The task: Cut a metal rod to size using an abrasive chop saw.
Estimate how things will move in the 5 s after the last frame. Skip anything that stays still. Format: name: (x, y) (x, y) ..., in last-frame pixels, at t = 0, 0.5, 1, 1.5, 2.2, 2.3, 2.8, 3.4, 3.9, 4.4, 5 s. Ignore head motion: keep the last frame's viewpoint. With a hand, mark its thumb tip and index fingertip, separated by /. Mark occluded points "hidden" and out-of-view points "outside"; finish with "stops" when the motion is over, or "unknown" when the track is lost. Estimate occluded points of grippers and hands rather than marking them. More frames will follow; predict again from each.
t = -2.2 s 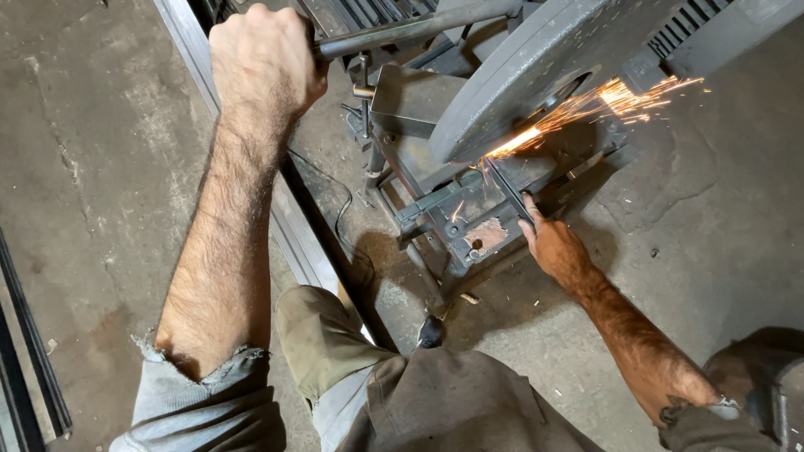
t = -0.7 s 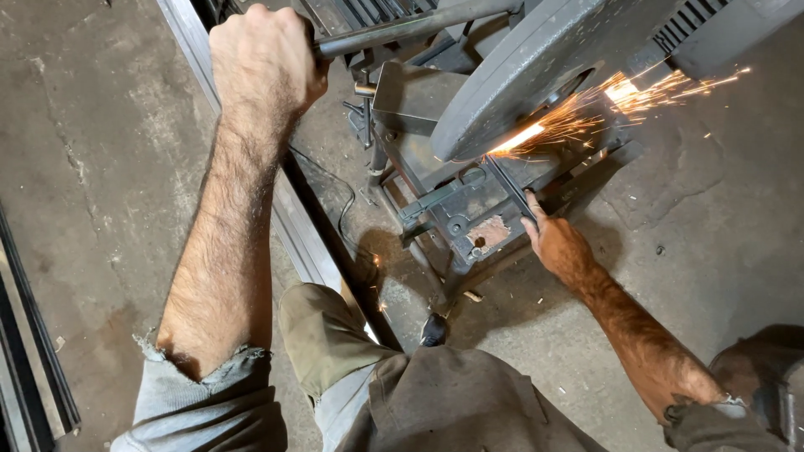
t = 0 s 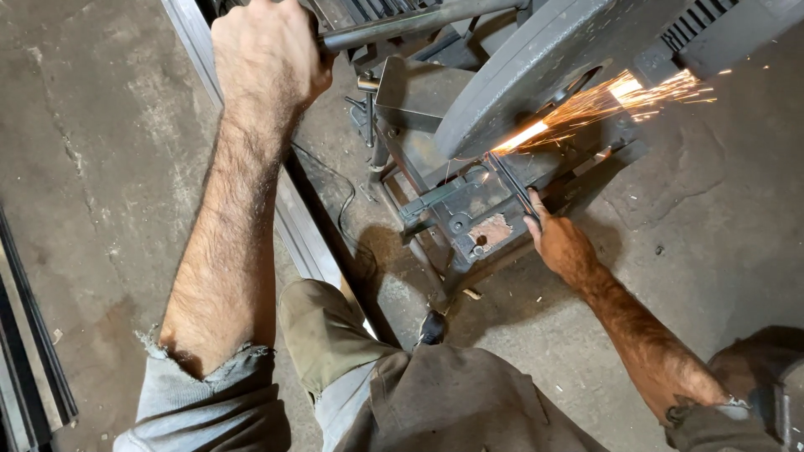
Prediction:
left hand: (315, 55)/(281, 44) (316, 57)/(284, 44) (322, 58)/(283, 47) (322, 57)/(286, 50) (321, 56)/(288, 54) stops

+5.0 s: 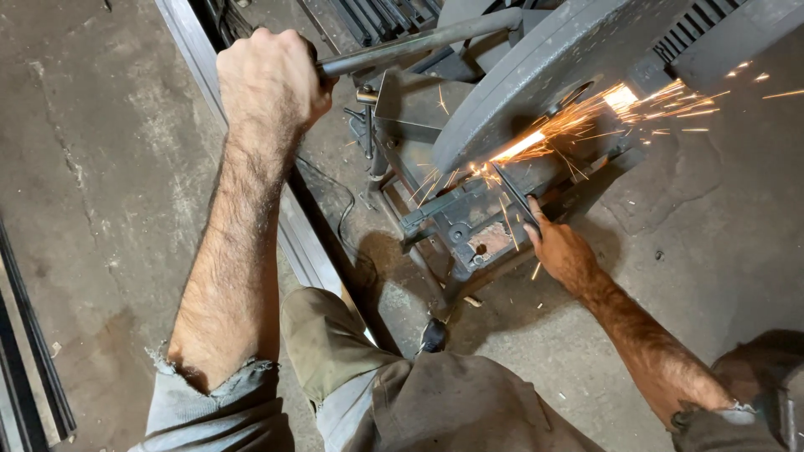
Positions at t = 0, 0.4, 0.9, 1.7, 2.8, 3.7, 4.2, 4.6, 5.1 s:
left hand: (323, 76)/(286, 71) (321, 78)/(287, 72) (320, 79)/(285, 77) (326, 84)/(287, 78) (329, 81)/(290, 86) (331, 82)/(288, 90) (328, 87)/(287, 88) (327, 85)/(288, 87) (320, 89)/(290, 97)

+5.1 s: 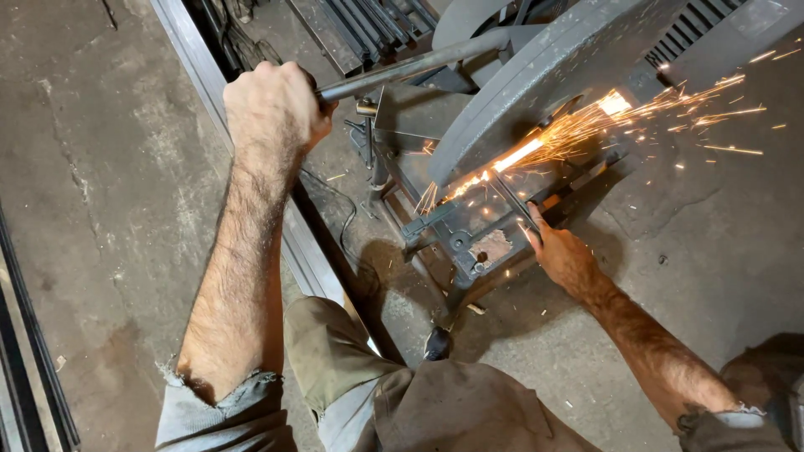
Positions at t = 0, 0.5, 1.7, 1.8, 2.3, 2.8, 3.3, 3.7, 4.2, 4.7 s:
left hand: (317, 104)/(288, 113) (319, 109)/(286, 110) (322, 106)/(288, 113) (325, 106)/(288, 114) (323, 107)/(290, 113) (324, 112)/(290, 115) stops

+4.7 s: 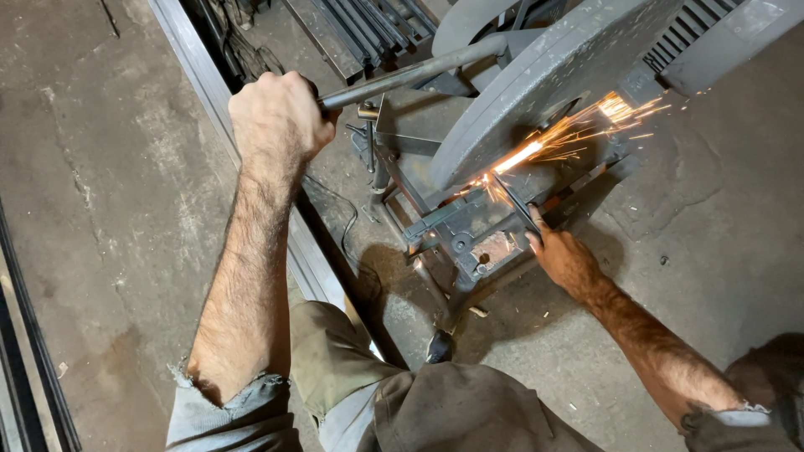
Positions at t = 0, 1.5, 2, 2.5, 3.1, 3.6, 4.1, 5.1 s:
left hand: (324, 120)/(289, 124) (321, 119)/(289, 124) (321, 117)/(289, 125) (320, 118)/(289, 128) (299, 107)/(289, 111) (294, 108)/(281, 121) (286, 100)/(278, 130) (297, 102)/(284, 128)

